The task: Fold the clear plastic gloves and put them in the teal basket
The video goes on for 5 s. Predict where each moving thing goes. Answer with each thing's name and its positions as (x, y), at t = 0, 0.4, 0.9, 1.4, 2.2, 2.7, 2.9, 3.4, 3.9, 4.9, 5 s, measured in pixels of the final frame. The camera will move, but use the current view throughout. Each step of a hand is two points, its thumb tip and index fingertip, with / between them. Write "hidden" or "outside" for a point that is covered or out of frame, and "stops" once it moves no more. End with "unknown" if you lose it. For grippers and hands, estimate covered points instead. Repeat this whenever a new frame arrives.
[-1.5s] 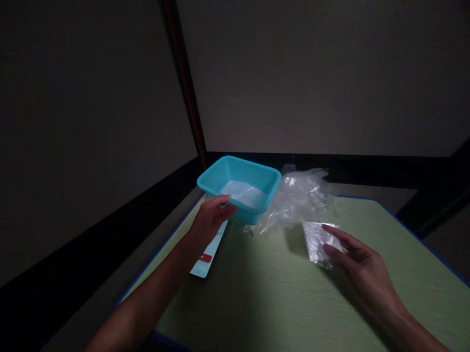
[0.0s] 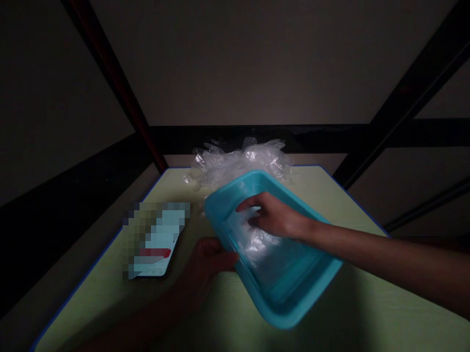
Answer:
teal plastic basket: (273, 248) (272, 249) (276, 254) (274, 252) (273, 250) (273, 250) (273, 249) (273, 250) (260, 233) (168, 172) (164, 169)
folded clear plastic glove: (255, 233) (255, 236) (257, 241) (256, 240) (253, 236) (252, 236) (252, 237) (251, 240) (245, 228) hidden hidden
left hand: (244, 256)/(243, 257) (243, 256)/(241, 258) (244, 258)/(244, 263) (243, 256)/(245, 260) (244, 255)/(241, 262) (244, 255)/(241, 260) (246, 256)/(238, 262) (244, 254)/(242, 263) (225, 234)/(222, 237) unknown
right hand: (252, 221)/(235, 211) (248, 223)/(233, 223) (247, 227)/(232, 226) (246, 230)/(231, 224) (261, 228)/(243, 216) (266, 235)/(251, 226) (261, 227)/(245, 222) (258, 229)/(242, 228) (274, 180)/(263, 177) (289, 204)/(288, 206) (288, 204)/(287, 207)

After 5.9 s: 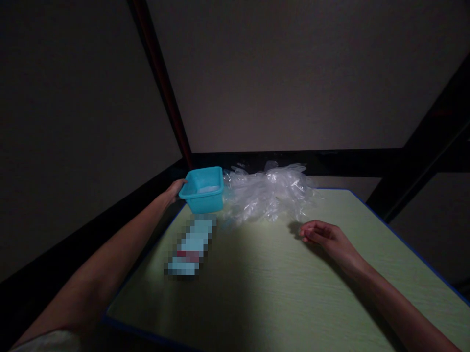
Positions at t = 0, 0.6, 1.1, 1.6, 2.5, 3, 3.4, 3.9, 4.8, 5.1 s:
clear plastic glove: hidden hidden hidden hidden (282, 213) (306, 292) (306, 298) (311, 314) (295, 289) (291, 284)
left hand: (191, 178)/(192, 181) (218, 188)/(217, 180) (258, 219)/(265, 207) (259, 213)/(263, 193) (267, 261)/(281, 247) (252, 219)/(269, 243) (267, 266)/(255, 227) (265, 263)/(267, 246) (241, 242)/(248, 226) (238, 242)/(243, 222)
right hand: (301, 228)/(301, 232) (298, 232)/(299, 235) (296, 233)/(297, 236) (292, 236)/(292, 238) (321, 203)/(309, 191) (313, 281)/(281, 239) (313, 277)/(285, 240) (325, 289)/(291, 261) (323, 255)/(310, 234) (322, 243)/(311, 228)

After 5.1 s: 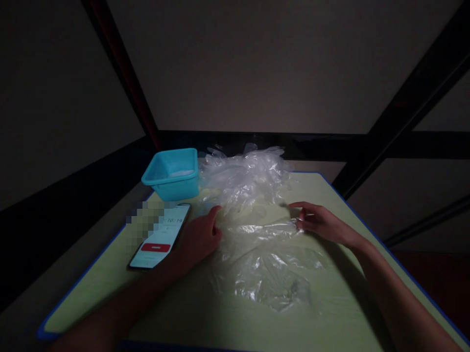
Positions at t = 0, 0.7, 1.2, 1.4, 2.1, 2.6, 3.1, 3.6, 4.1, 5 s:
clear plastic glove: (264, 263) (261, 266) (261, 265) (263, 265) (261, 252) (261, 246) (261, 241) (261, 235) (261, 200) (264, 282)
left hand: (213, 229)/(219, 208) (224, 229)/(231, 220) (218, 230)/(224, 218) (219, 228)/(224, 219) (222, 215)/(222, 217) (223, 211)/(220, 212) (223, 211)/(219, 212) (222, 210)/(221, 210) (217, 212)/(216, 214) (216, 256)/(227, 244)
right hand: (294, 224)/(285, 210) (280, 228)/(278, 220) (284, 233)/(291, 233) (287, 229)/(291, 233) (291, 216)/(292, 221) (294, 210)/(293, 215) (295, 209)/(296, 212) (298, 203)/(298, 207) (327, 198)/(330, 195) (313, 231)/(309, 233)

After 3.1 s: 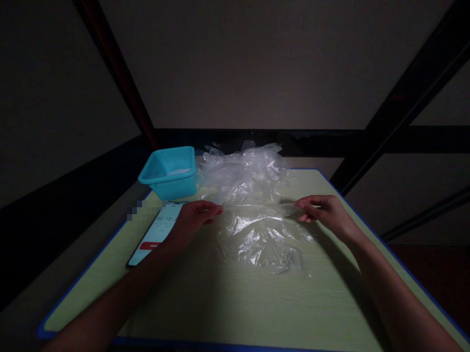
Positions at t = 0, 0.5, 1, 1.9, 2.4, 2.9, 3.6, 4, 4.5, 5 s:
clear plastic glove: (261, 237) (261, 230) (260, 195) (265, 277) (269, 276) (268, 275) (266, 273) (266, 273) (267, 272) (269, 270)
left hand: (222, 207)/(218, 209) (221, 206)/(220, 207) (216, 208)/(215, 210) (216, 252)/(227, 240) (249, 253)/(258, 228) (250, 255)/(256, 229) (251, 257)/(257, 231) (251, 257)/(255, 231) stops
right hand: (294, 204)/(295, 207) (297, 198)/(297, 202) (326, 191)/(329, 189) (312, 225)/(308, 227) (265, 216)/(276, 225) (272, 206)/(284, 224) (274, 229)/(279, 233) (275, 226)/(279, 227) (279, 230)/(285, 230) (276, 210)/(283, 216)

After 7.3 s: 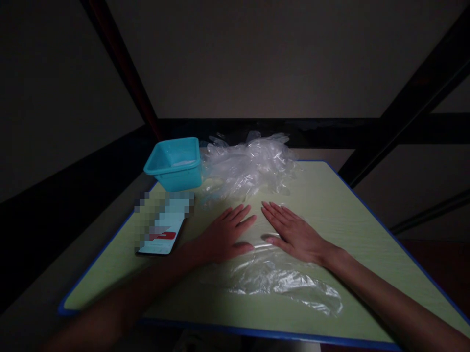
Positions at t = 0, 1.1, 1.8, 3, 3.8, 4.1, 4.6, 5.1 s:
clear plastic glove: (268, 260) (272, 260) (271, 259) (271, 256) (278, 256) (281, 257) stops
left hand: (251, 250)/(254, 220) (260, 276)/(264, 236) (256, 297)/(262, 242) (258, 300)/(260, 242) (248, 240)/(252, 230) (269, 241)/(275, 235) (269, 240)/(276, 232) (269, 240)/(271, 228)
right hand: (264, 242)/(259, 210) (267, 261)/(256, 228) (276, 279)/(265, 235) (272, 328)/(258, 259) (292, 214)/(286, 204) (284, 206)/(286, 198) (289, 197)/(293, 201) (292, 203)/(297, 205)

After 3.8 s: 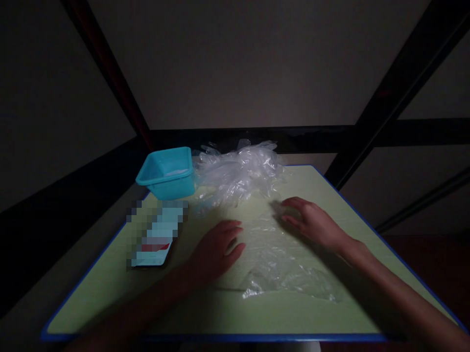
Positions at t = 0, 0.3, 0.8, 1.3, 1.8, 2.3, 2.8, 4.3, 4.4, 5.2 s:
clear plastic glove: (272, 258) (276, 259) (277, 256) (276, 256) (274, 255) (275, 256) (274, 258) (282, 259) (282, 259) (275, 255)
left hand: (242, 245)/(246, 234) (263, 244)/(268, 238) (263, 243)/(269, 235) (263, 243)/(265, 232) (258, 233)/(262, 227) (257, 232)/(262, 224) (262, 239)/(264, 227) (277, 281)/(281, 251) (278, 285)/(281, 252) (251, 314)/(264, 281)
right hand: (284, 216)/(277, 207) (276, 209)/(278, 202) (280, 200)/(284, 204) (282, 205)/(287, 208) (282, 220)/(287, 222) (280, 222)/(273, 222) (279, 249)/(264, 220) (287, 222)/(277, 218) (287, 222)/(277, 218) (287, 304)/(264, 272)

